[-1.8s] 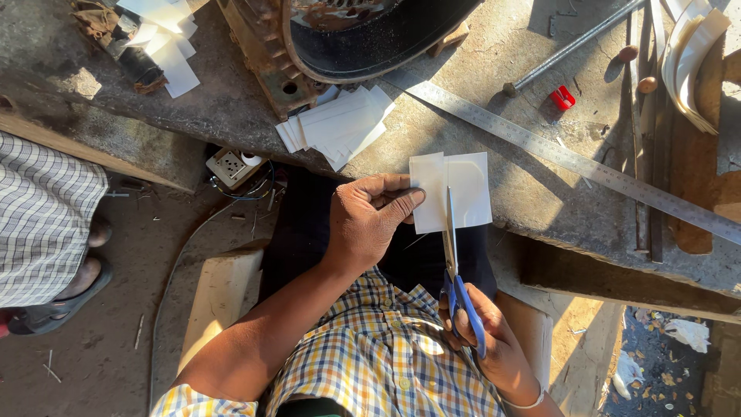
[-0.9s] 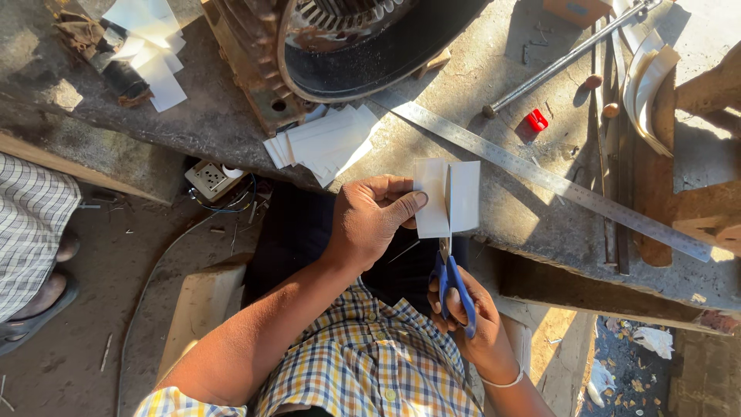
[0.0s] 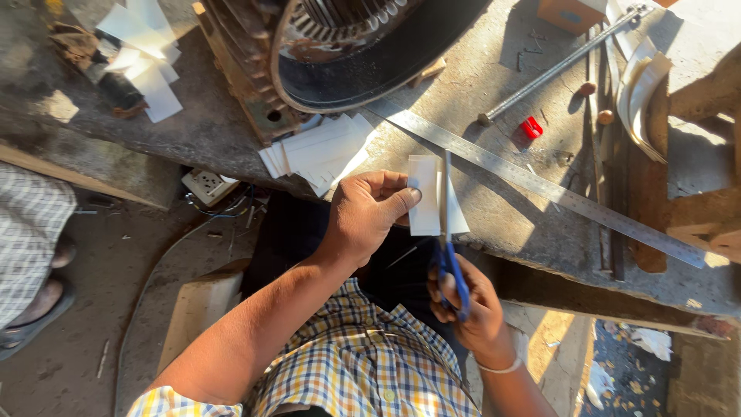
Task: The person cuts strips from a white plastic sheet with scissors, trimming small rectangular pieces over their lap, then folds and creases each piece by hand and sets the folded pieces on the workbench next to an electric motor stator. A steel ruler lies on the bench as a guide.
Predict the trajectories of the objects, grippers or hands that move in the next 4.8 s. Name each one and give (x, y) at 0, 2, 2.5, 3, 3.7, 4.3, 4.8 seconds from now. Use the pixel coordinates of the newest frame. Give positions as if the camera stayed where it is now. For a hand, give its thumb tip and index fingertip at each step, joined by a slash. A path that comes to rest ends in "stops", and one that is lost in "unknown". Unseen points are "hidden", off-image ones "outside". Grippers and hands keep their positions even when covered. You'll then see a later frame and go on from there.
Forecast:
blue-handled scissors: (447, 243) (511, 231) (484, 164) (447, 201) (475, 281) (464, 314) (467, 317)
small white plastic piece: (424, 195) hidden (367, 229) (411, 239) (411, 231) (411, 216) (407, 199)
white plastic sheet: (454, 203) (446, 203) (446, 203) (431, 230) (421, 230) (420, 216) (421, 200)
right hand: (449, 278)/(434, 274) (512, 275)/(540, 248) (462, 199)/(505, 188) (430, 231)/(473, 221) (467, 322)/(459, 305) (459, 344)/(448, 331) (481, 348)/(453, 329)

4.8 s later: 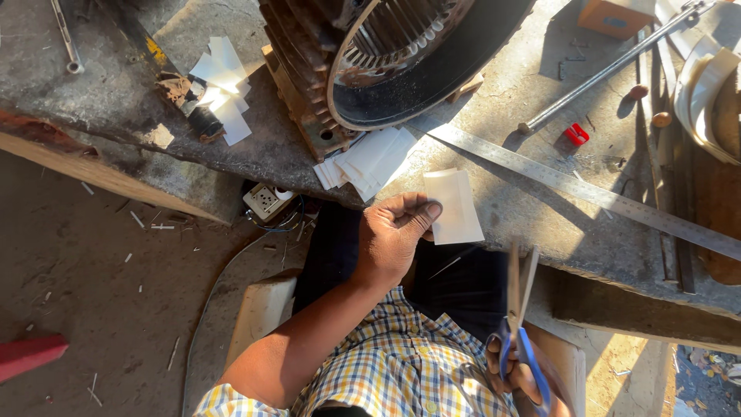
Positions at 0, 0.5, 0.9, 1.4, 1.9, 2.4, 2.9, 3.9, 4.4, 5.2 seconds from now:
blue-handled scissors: (515, 328) (484, 311) (480, 306) (477, 304) (477, 304) (479, 306) (486, 299) (580, 244) (556, 115) (539, 62)
small white plastic piece: (449, 207) (455, 219) (457, 222) (458, 223) (458, 224) (456, 222) (469, 241) (418, 213) hidden hidden
white plastic sheet: (462, 207) (467, 219) (468, 222) (468, 222) (467, 223) (465, 221) (478, 240) (421, 210) hidden hidden
left hand: (436, 208)/(438, 204) (443, 220)/(446, 212) (444, 225)/(446, 217) (447, 226)/(447, 218) (447, 225)/(447, 218) (445, 222)/(448, 217) (459, 238)/(460, 236) (406, 206)/(411, 192) (375, 156)/(382, 139) (361, 205)/(307, 161)
right hand: (531, 359)/(500, 340) (491, 348)/(473, 336) (492, 341)/(467, 332) (502, 345)/(467, 326) (502, 356)/(467, 332) (480, 343)/(467, 340) (488, 336)/(468, 327) (621, 296)/(612, 269) (551, 129)/(565, 123) (386, 218)/(393, 144)

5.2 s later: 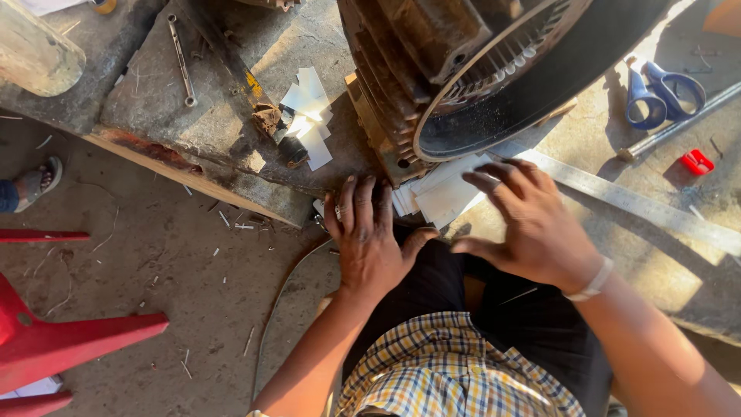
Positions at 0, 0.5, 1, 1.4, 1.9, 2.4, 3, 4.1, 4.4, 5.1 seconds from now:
stack of white plastic pieces: (446, 191) (445, 194) (458, 198) (454, 213) (451, 234) (500, 196) (547, 206) (529, 205) (525, 206) outside
left hand: (434, 233)/(381, 186) (433, 245)/(414, 200) (437, 248)/(441, 214) (439, 243)/(426, 211) (421, 236)/(427, 214) (444, 239)/(427, 196) (517, 212)/(522, 167) (505, 214)/(517, 183) (500, 211)/(536, 166) (499, 233)/(517, 209)
right hand: (461, 250)/(472, 174) (436, 263)/(447, 168) (437, 258)/(447, 179) (437, 257)/(432, 189) (463, 259)/(437, 218) (492, 215)/(489, 183) (545, 202)/(528, 184) (526, 231)/(543, 192) (515, 222)/(523, 191) outside

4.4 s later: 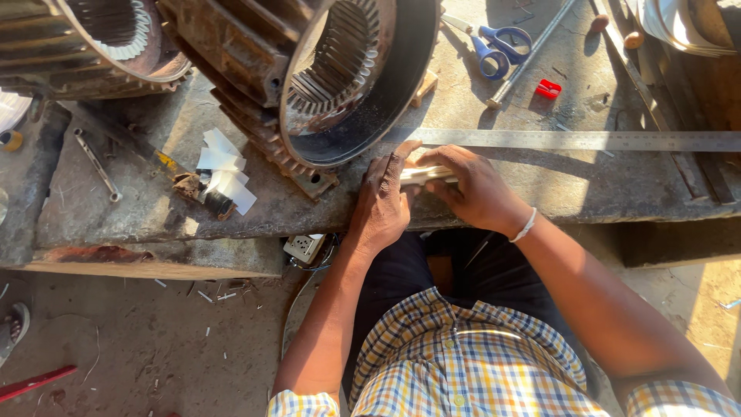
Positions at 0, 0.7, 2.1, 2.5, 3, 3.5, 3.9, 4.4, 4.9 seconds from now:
small white plastic piece: hidden hidden (576, 149) (574, 144) (488, 213) (421, 257) (428, 262) (433, 266) (436, 268)
stack of white plastic pieces: (426, 175) (573, 56) (565, 71) stops
steel ruler: (585, 140) (585, 140) (585, 140) (585, 140) (585, 140) (585, 140) (584, 167) (603, 151) (602, 174)
long steel bolt: (534, 50) (534, 50) (560, 23) (567, 26) (552, 32) stops
left hand: (412, 188)/(417, 140) (418, 206)/(418, 180) (523, 91)/(503, 77) (530, 98)/(513, 85) (498, 220)/(497, 205) (411, 250)/(416, 239) (420, 258)/(424, 247) (427, 263)/(431, 253) (431, 266)/(435, 254)
right hand: (427, 192)/(420, 164) (569, 63)/(558, 45) (595, 147)/(602, 141) (591, 147)/(597, 143) (496, 239)/(505, 222) (648, 211)/(669, 132) (641, 200)/(640, 137) (639, 177)/(637, 140) (632, 203)/(632, 173)

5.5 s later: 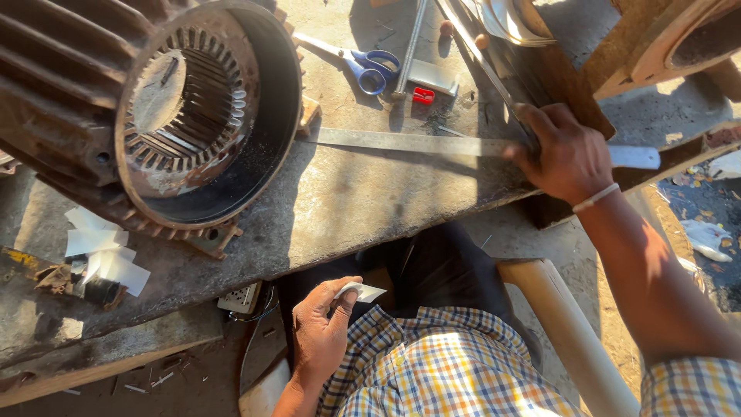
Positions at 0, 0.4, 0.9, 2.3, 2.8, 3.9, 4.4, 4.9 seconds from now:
small white plastic piece: (364, 292) (347, 287) (199, 280) (403, 294) (386, 327) hidden hidden hidden
steel ruler: (484, 147) (467, 179) (432, 165) stops
dark flat metal file: (515, 104) (560, 130) hidden hidden hidden hidden hidden hidden
left hand: (356, 290)/(359, 279) (333, 289)/(334, 278) (170, 296)/(148, 296) (376, 299)/(374, 290) (372, 308)/(367, 300) outside/(228, 410) outside outside
right hand: (505, 151)/(521, 114) (561, 166)/(579, 166) (496, 148)/(487, 165) (402, 254)/(394, 238) (392, 295)/(388, 290) (215, 371)/(208, 368) outside/(251, 409) outside/(260, 413)

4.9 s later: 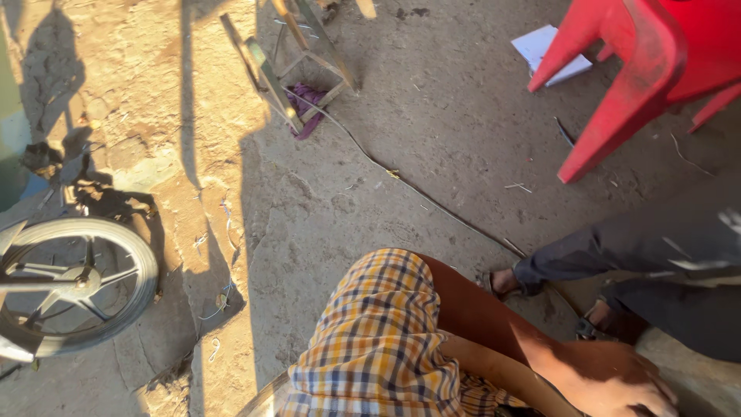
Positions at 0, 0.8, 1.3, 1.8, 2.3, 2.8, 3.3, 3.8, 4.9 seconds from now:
right hand: (578, 394)/(592, 400) outside outside outside outside outside outside outside outside

